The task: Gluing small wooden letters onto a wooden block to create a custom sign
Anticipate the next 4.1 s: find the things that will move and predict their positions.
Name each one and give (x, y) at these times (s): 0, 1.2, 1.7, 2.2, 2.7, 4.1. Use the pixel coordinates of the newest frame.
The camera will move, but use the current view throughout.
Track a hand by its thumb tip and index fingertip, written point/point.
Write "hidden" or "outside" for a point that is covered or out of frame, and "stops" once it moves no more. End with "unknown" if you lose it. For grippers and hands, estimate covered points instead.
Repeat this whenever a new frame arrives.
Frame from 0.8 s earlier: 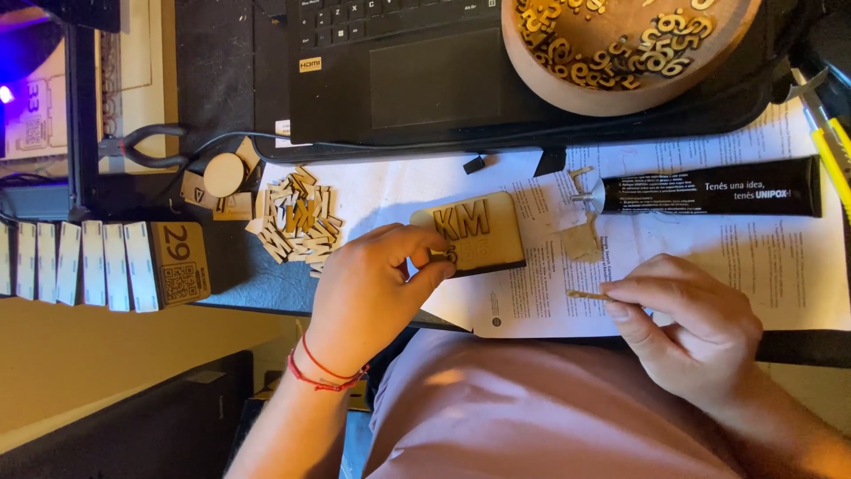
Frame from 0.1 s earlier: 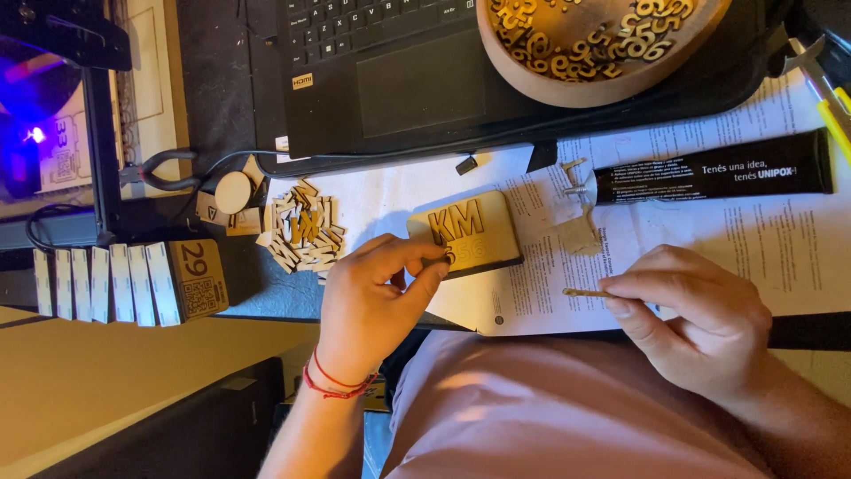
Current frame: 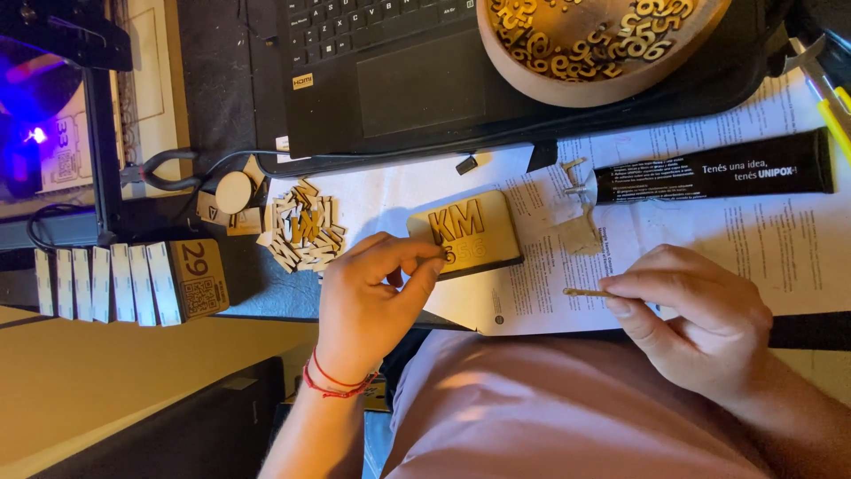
small wooden number 3: (448, 255) (435, 252) (425, 250) (420, 250) (412, 247) (414, 243)
thin wooden glue applicator stick: (586, 293) (463, 331) (439, 309) (434, 305) (448, 312) (434, 297)
left hand: (435, 264)/(440, 259) (410, 282)/(413, 250) (398, 285)/(419, 249) (394, 283)/(418, 247) (384, 282)/(403, 245) (395, 280)/(420, 248)
right hand: (607, 296)/(609, 283) (484, 319)/(475, 309) (456, 301)/(457, 295) (447, 300)/(453, 293) (459, 301)/(467, 297) (449, 291)/(452, 286)

